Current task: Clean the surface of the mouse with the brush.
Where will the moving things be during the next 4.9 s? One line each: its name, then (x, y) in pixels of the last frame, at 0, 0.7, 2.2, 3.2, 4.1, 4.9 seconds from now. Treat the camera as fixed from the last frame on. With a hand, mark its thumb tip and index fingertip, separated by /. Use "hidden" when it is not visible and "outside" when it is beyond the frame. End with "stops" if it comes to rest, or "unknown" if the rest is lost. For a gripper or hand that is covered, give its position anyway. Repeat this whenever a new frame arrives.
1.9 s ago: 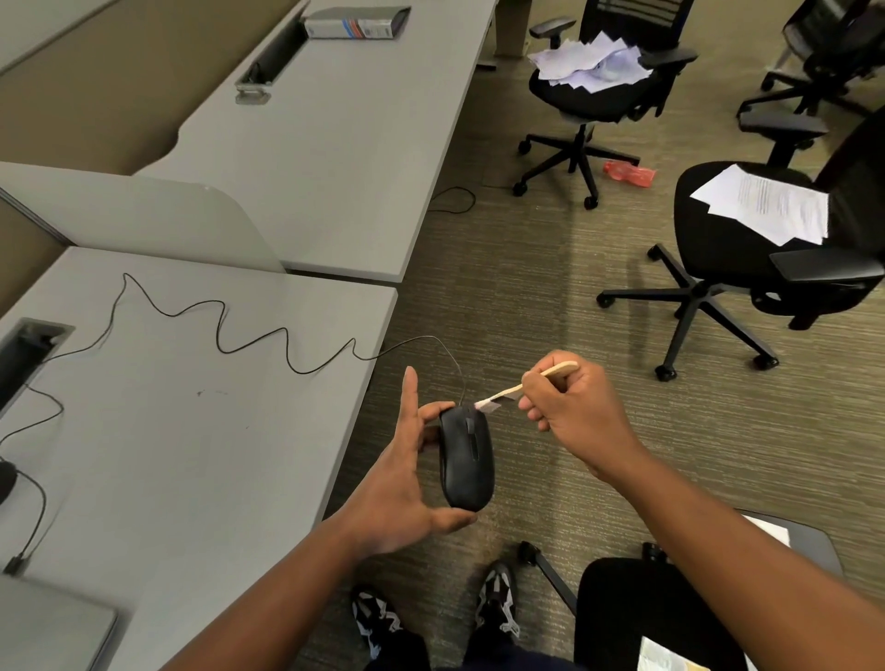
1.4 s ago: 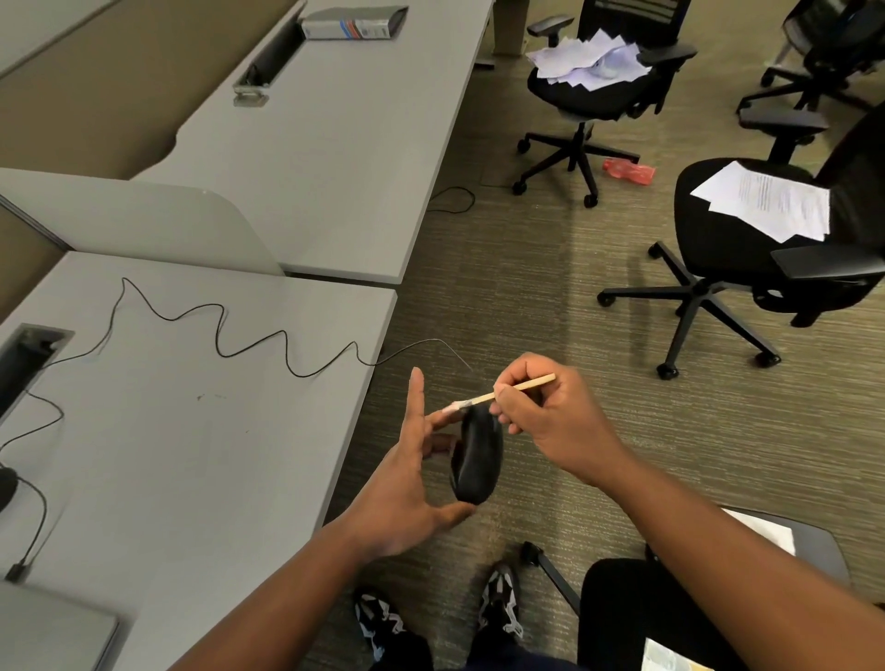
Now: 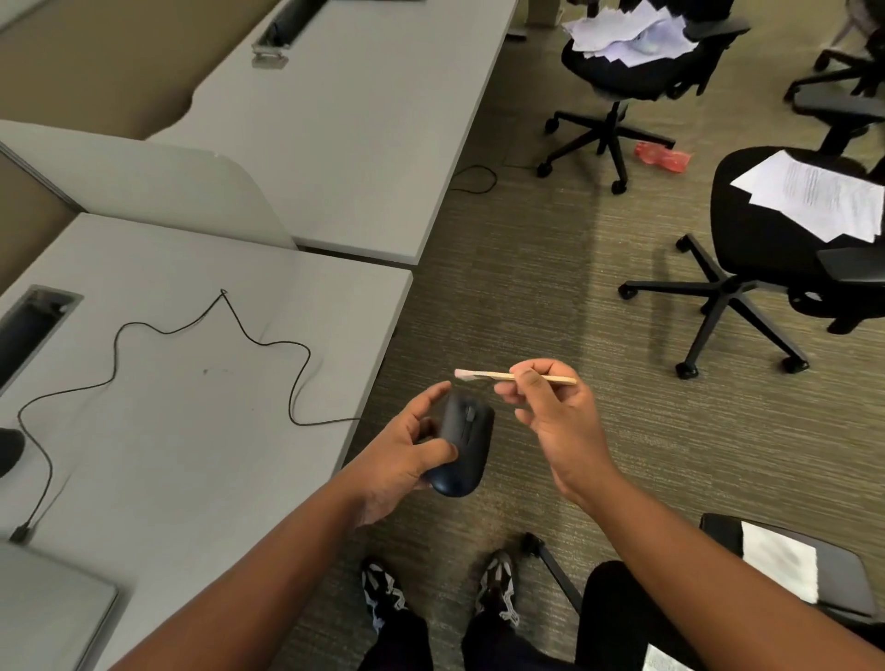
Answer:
black wired computer mouse: (462, 447) (449, 426) (429, 416) (429, 411) (420, 410) (416, 411)
small wooden-handled brush: (514, 376) (507, 358) (495, 373) (488, 366) (469, 354) (471, 359)
left hand: (458, 456)/(455, 387) (449, 443)/(443, 372) (433, 463)/(424, 360) (437, 454)/(416, 355) (425, 459)/(421, 359) (421, 458)/(412, 361)
right hand: (520, 371)/(512, 373) (507, 350)/(503, 361) (503, 377)/(487, 375) (489, 362)/(476, 366) (471, 360)/(455, 360) (481, 360)/(467, 360)

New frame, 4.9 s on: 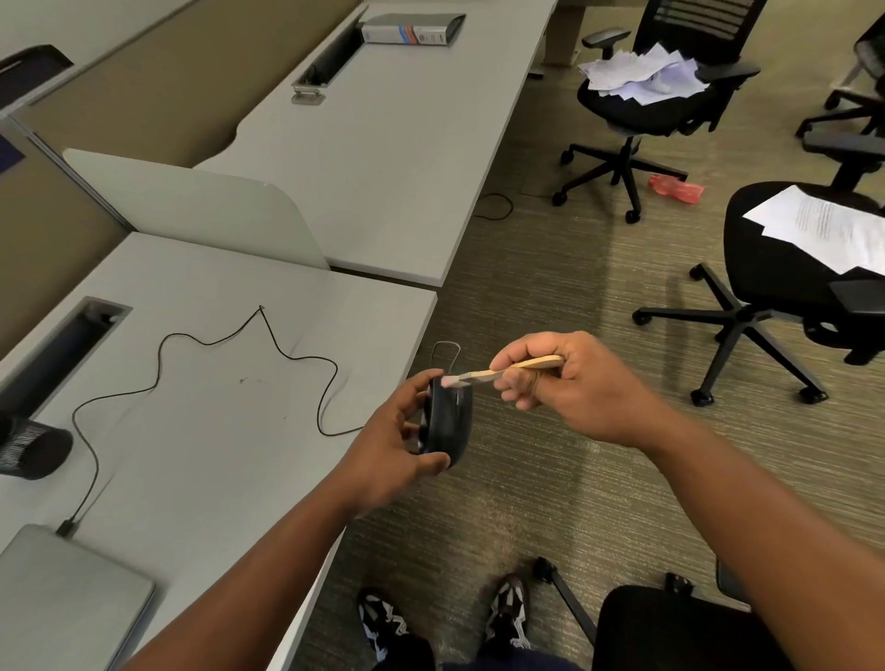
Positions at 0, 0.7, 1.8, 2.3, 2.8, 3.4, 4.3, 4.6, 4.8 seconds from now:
small wooden-handled brush: (502, 372) (504, 365) (503, 400) (503, 393) (512, 373) (508, 360) (500, 370) (489, 391) (501, 403)
left hand: (451, 464)/(445, 373) (458, 451)/(442, 367) (459, 456)/(436, 369) (451, 457)/(432, 369) (450, 462)/(439, 370) (451, 460)/(440, 370) (459, 455)/(434, 366) (457, 450)/(429, 365) (453, 448)/(425, 366)
right hand: (511, 373)/(499, 373) (507, 361)/(495, 363) (503, 387)/(488, 400) (509, 384)/(493, 390) (509, 381)/(501, 382) (502, 362)/(496, 365) (498, 359)/(483, 367) (487, 384)/(472, 395) (499, 396)/(486, 408)

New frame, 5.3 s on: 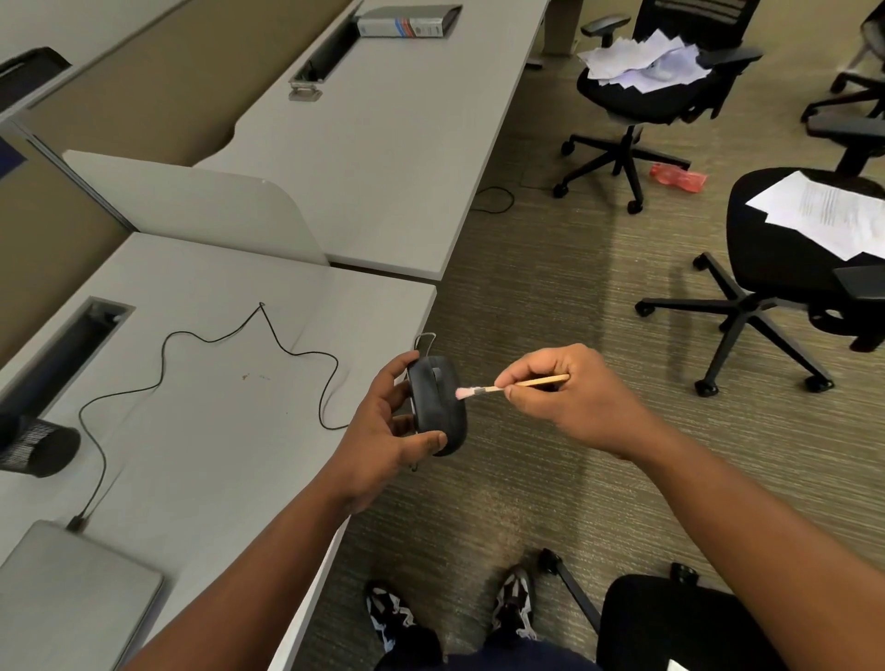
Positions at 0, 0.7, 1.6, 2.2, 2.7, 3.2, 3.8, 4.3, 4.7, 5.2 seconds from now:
black wired computer mouse: (437, 404) (434, 410) (436, 413) (431, 408) (429, 398) (409, 379) (412, 373) (422, 361) (425, 362) (428, 366)
small wooden-handled brush: (512, 386) (488, 347) (480, 348) (495, 350) (485, 352) (489, 371) (484, 390) (481, 395) (497, 374) (521, 344)
left hand: (444, 445)/(421, 355) (450, 431)/(429, 359) (450, 437)/(436, 361) (436, 416)/(419, 357) (421, 397)/(421, 356) (405, 375)/(401, 353) (409, 359)/(412, 359) (410, 352)/(394, 357) (412, 349)/(418, 362) (416, 355)/(422, 365)
right hand: (508, 390)/(499, 395) (493, 350)/(486, 344) (484, 350)/(477, 347) (499, 353)/(497, 347) (493, 359)/(481, 351) (496, 377)/(484, 371) (491, 395)/(479, 386) (488, 396)/(475, 383) (504, 376)/(493, 362) (518, 345)/(512, 333)

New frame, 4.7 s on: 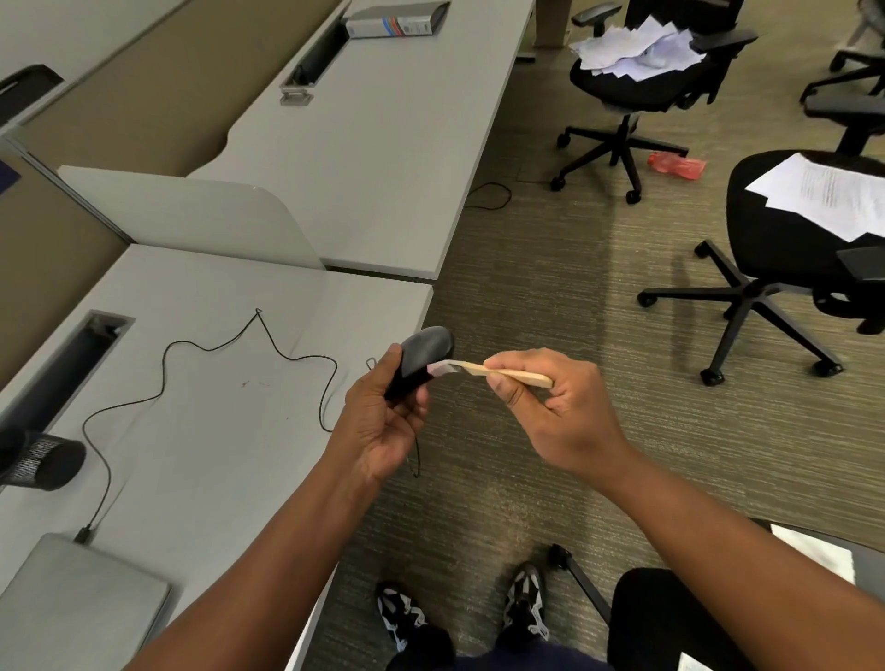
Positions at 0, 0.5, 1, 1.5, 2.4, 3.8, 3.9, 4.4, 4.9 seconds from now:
black wired computer mouse: (419, 362) (422, 366) (425, 371) (421, 369) (415, 392) (435, 412) stops
small wooden-handled brush: (489, 372) (512, 341) (515, 348) (499, 371) (506, 371) (461, 379) (463, 377) (492, 338) (521, 336)
left hand: (405, 350)/(412, 363) (408, 356)/(417, 366) (405, 356)/(414, 367) (411, 360)/(403, 362) (405, 368)/(415, 373) (457, 441)/(438, 384) (454, 441)/(436, 386) (448, 445)/(425, 370) (437, 441)/(402, 344)
right hand: (497, 374)/(485, 360) (509, 342)/(503, 330) (515, 348)/(508, 341) (502, 367)/(494, 366) (508, 366)/(504, 365) (463, 367)/(466, 360) (468, 361)/(472, 356) (496, 326)/(502, 323) (520, 328)/(524, 319)

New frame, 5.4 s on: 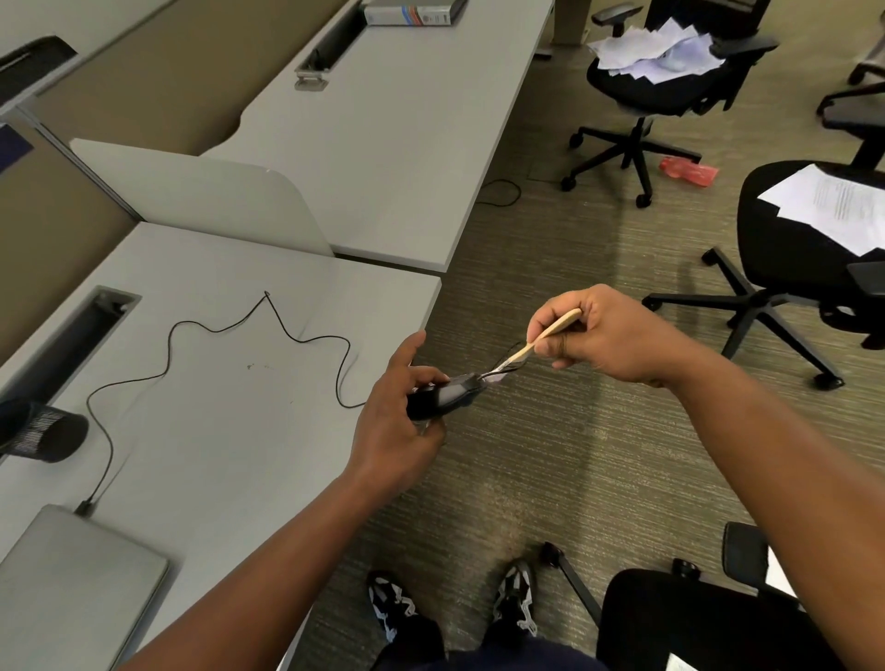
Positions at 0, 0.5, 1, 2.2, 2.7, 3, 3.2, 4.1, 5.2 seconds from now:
black wired computer mouse: (442, 397) (454, 400) hidden (461, 402) (461, 391) (460, 387) (450, 390) (452, 394) (450, 400)
small wooden-handled brush: (532, 346) (534, 348) (523, 347) (534, 337) (517, 352) (519, 348) (527, 347) (496, 350) (515, 353)
right hand: (539, 352)/(532, 349) (540, 350)/(534, 348) (527, 355)/(523, 355) (536, 329)/(538, 324) (514, 347)/(518, 338) (517, 342)/(521, 339) (528, 338)/(528, 338) (501, 343)/(502, 340) (517, 347)/(516, 348)

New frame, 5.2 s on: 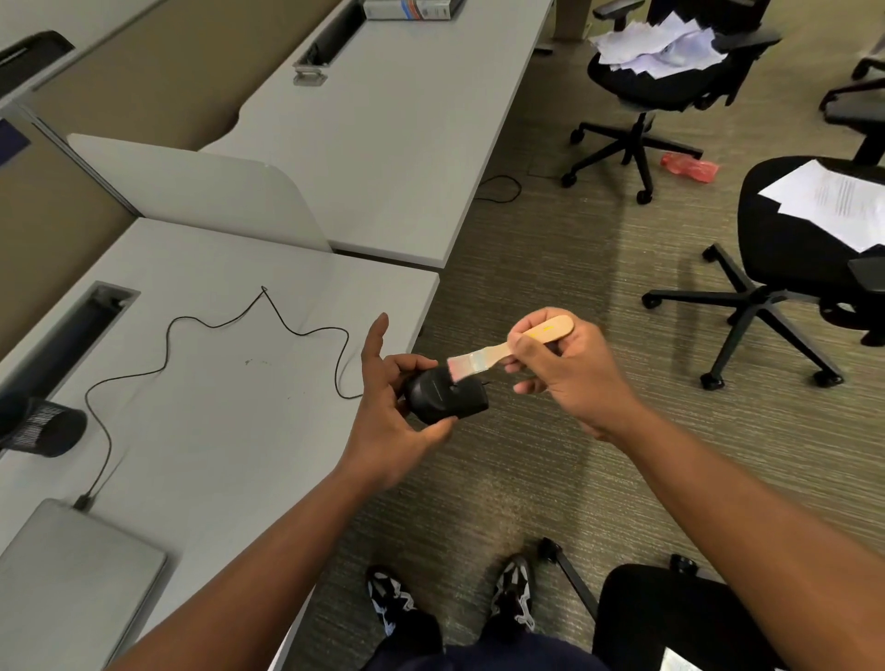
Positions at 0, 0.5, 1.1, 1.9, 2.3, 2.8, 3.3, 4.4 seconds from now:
black wired computer mouse: (445, 394) (443, 393) (437, 385) (449, 392) (449, 392) (452, 385) (446, 385) (433, 365)
small wooden-handled brush: (510, 347) (511, 335) (536, 348) (494, 341) (520, 330) (510, 334) (536, 329) (518, 338)
left hand: (454, 430)/(383, 320) (452, 429)/(378, 316) (446, 422)/(369, 313) (454, 429)/(401, 319) (452, 422)/(421, 333) (454, 418)/(401, 313) (450, 422)/(401, 322) (422, 371)/(426, 375)
right hand: (512, 341)/(512, 342) (515, 333)/(511, 331) (536, 344)/(532, 341) (498, 331)/(499, 330) (525, 320)/(524, 316) (512, 313)/(512, 326) (536, 311)/(536, 321) (516, 336)/(512, 335)

